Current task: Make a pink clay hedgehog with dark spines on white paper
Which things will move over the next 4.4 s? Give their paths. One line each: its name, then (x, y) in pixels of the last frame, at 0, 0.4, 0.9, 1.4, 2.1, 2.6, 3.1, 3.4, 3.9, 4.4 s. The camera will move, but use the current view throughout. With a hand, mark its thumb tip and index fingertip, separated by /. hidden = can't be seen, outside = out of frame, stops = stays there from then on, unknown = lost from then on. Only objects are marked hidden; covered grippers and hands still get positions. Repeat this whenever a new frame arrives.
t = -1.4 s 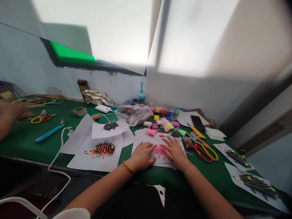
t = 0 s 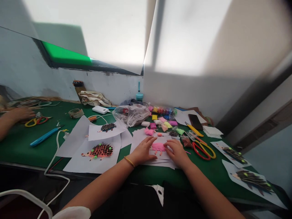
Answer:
small white paper with pink clay hedgehog: (157, 148) (157, 148) (157, 148) (158, 148) (161, 138) (161, 137) (162, 138) stops
left hand: (156, 158)/(157, 138) (153, 158)/(152, 136) (153, 158)/(152, 136) (144, 143)/(146, 140) (149, 131)/(148, 133) (155, 141)/(154, 136) (151, 136)/(152, 138) (154, 141)/(154, 138) (154, 141)/(155, 139) (155, 140)/(154, 141)
right hand: (167, 148)/(164, 146) (166, 149)/(164, 146) (165, 147)/(164, 138) (170, 146)/(166, 143) (173, 140)/(168, 136) (173, 140)/(168, 137) (172, 141)/(168, 143) stops

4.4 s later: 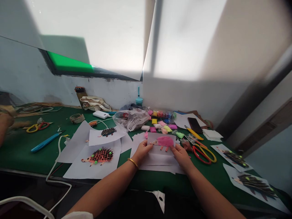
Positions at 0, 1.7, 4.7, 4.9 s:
small white paper with pink clay hedgehog: (161, 144) (159, 148) (157, 152) (157, 153)
bunch of dark seed spines: hidden hidden (127, 121) (131, 129)
left hand: (155, 145)/(154, 145) (155, 144)/(152, 140) (121, 113)/(126, 113) (129, 120)/(132, 125)

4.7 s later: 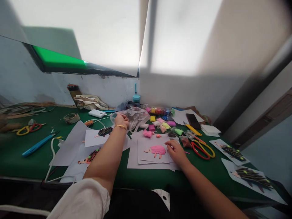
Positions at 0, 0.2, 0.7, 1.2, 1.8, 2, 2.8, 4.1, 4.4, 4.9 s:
bunch of dark seed spines: (124, 120) (128, 129) hidden hidden (141, 143) stops
pink clay packet: (148, 134) (148, 134) (148, 134) (148, 134) (149, 131) (145, 129) hidden (142, 131) stops
left hand: (117, 111)/(122, 111) (126, 119)/(130, 124) (150, 136)/(150, 138) (149, 140)/(149, 140) (147, 133)/(147, 130) (143, 131)/(142, 130) (150, 134)/(150, 134) (162, 175)/(163, 169) stops
right hand: (168, 145)/(165, 144) (168, 146)/(164, 145) (167, 147)/(164, 147) (166, 148)/(163, 148) (167, 145)/(163, 144) (159, 139)/(156, 139) (159, 132)/(158, 131) (165, 159)/(161, 158) stops

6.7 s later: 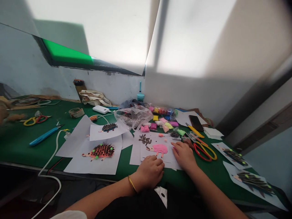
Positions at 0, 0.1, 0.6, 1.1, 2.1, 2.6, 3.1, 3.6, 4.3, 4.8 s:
single dark seed spine: hidden hidden hidden (151, 139) (170, 138) (168, 141) (162, 145) (161, 146) (163, 144) (166, 143)
right hand: (174, 148)/(172, 144) (172, 147)/(169, 145) (166, 140)/(163, 139) (153, 139)/(151, 141) (171, 138)/(169, 135) (169, 140)/(170, 139) (164, 146)/(163, 145) (163, 148)/(161, 146) (165, 145)/(164, 143) (168, 144)/(167, 142)

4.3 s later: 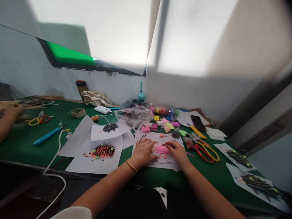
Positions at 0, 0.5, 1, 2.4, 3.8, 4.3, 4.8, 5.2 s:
single dark seed spine: (164, 145) (166, 144) (166, 145) (156, 148) stops
right hand: (166, 145)/(165, 144) (169, 144)/(168, 143) (168, 145)/(167, 143) (160, 146)/(157, 147) (162, 143)/(158, 144) (171, 144)/(166, 140) (166, 146)/(161, 143) (172, 146)/(166, 140)

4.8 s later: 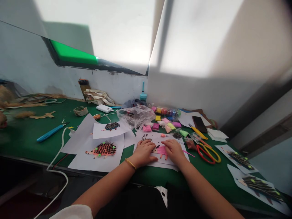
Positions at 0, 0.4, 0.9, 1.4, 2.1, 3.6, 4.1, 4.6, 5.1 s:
left hand: (157, 161)/(158, 147) (157, 161)/(157, 144) (157, 159)/(157, 142) (150, 147)/(151, 139) (151, 157)/(149, 154) (156, 158)/(159, 159) (155, 157)/(156, 157) (158, 149)/(162, 139) (160, 157)/(160, 142)
right hand: (167, 146)/(162, 142) (173, 146)/(167, 140) (173, 145)/(171, 145) (175, 141)/(173, 140) (175, 142)/(173, 141) (162, 133)/(159, 133) (178, 142)/(173, 138) (163, 149)/(159, 148) (165, 143)/(164, 144)

